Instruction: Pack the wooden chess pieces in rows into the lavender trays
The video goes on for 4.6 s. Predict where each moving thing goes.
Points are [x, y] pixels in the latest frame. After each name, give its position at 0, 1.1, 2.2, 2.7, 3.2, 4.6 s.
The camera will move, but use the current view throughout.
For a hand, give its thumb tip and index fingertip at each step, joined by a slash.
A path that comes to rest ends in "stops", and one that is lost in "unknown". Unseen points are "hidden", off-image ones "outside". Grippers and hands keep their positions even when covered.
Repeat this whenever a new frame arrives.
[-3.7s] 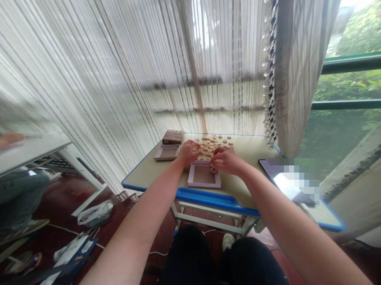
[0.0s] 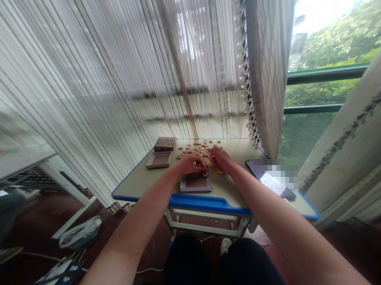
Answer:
left hand: [203, 169]/[203, 166] [205, 170]/[205, 166] [203, 170]/[206, 166] [195, 156]/[197, 153] [185, 155]/[186, 154] [185, 158]/[190, 153]
right hand: [208, 149]/[209, 152] [206, 151]/[208, 155] [204, 153]/[206, 151] [222, 143]/[220, 142] [209, 160]/[202, 160] [206, 155]/[205, 160]

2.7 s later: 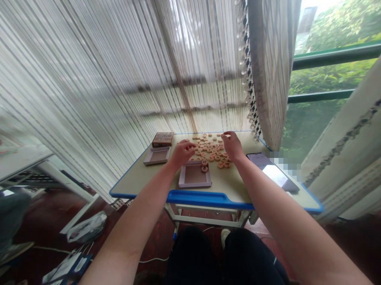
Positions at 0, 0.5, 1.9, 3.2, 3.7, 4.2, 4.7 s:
left hand: [194, 151]/[195, 148] [184, 151]/[185, 150] [184, 154]/[188, 149] [193, 149]/[197, 148] [195, 150]/[194, 153] [193, 153]/[193, 153] [190, 152]/[195, 151]
right hand: [221, 137]/[220, 136] [208, 155]/[201, 155] [205, 150]/[203, 155] [225, 149]/[225, 147] [221, 150]/[220, 149] [213, 149]/[210, 148] [208, 149]/[206, 147]

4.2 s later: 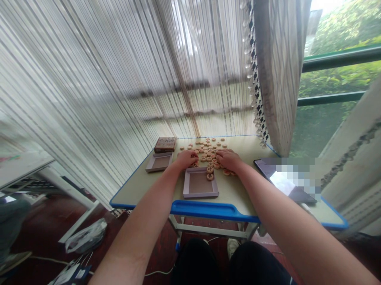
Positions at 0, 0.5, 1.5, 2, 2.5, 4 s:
left hand: [197, 159]/[197, 159] [194, 158]/[199, 156] [191, 156]/[192, 153] [194, 157]/[192, 156] [194, 153]/[194, 149] [193, 156]/[195, 154]
right hand: [218, 155]/[215, 153] [213, 155]/[211, 153] [213, 158]/[211, 157] [213, 158]/[206, 156] [215, 159]/[209, 159] [212, 158]/[210, 157]

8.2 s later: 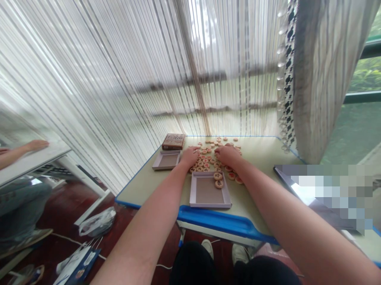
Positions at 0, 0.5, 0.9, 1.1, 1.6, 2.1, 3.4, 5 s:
left hand: [200, 151]/[200, 150] [203, 152]/[202, 152] [203, 152]/[203, 152] [206, 153]/[207, 151] [209, 153]/[208, 154] [204, 155]/[203, 154] [198, 154]/[205, 152] [197, 153]/[199, 152]

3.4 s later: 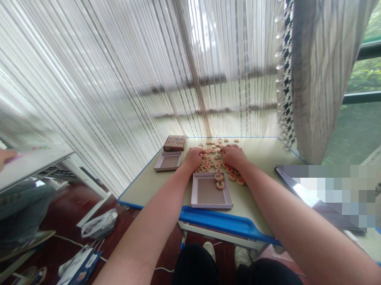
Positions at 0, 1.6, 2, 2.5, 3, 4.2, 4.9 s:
left hand: [199, 155]/[205, 154] [198, 155]/[200, 154] [197, 155]/[200, 154] [199, 153]/[200, 153] [199, 154]/[201, 153] [197, 154]/[199, 154] [189, 144]/[196, 147]
right hand: [223, 151]/[220, 152] [222, 153]/[223, 153] [227, 152]/[221, 150] [233, 150]/[232, 150] [224, 152]/[224, 150] [226, 147]/[225, 147] [211, 146]/[213, 146]

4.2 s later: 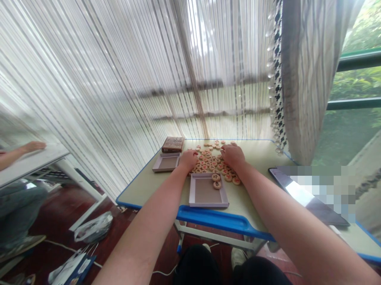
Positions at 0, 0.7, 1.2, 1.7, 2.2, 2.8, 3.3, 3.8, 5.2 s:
left hand: [195, 155]/[198, 155] [188, 145]/[194, 148] [188, 145]/[194, 150] [191, 146]/[193, 151] [192, 146]/[194, 152] [192, 146]/[194, 152] [193, 148]/[194, 153] stops
right hand: [223, 149]/[223, 149] [209, 148]/[211, 147] [204, 151]/[205, 151] [202, 149]/[200, 150] [203, 150]/[205, 150] [207, 152]/[203, 149] [212, 150]/[213, 149] [213, 150]/[209, 148] [218, 149]/[218, 147]

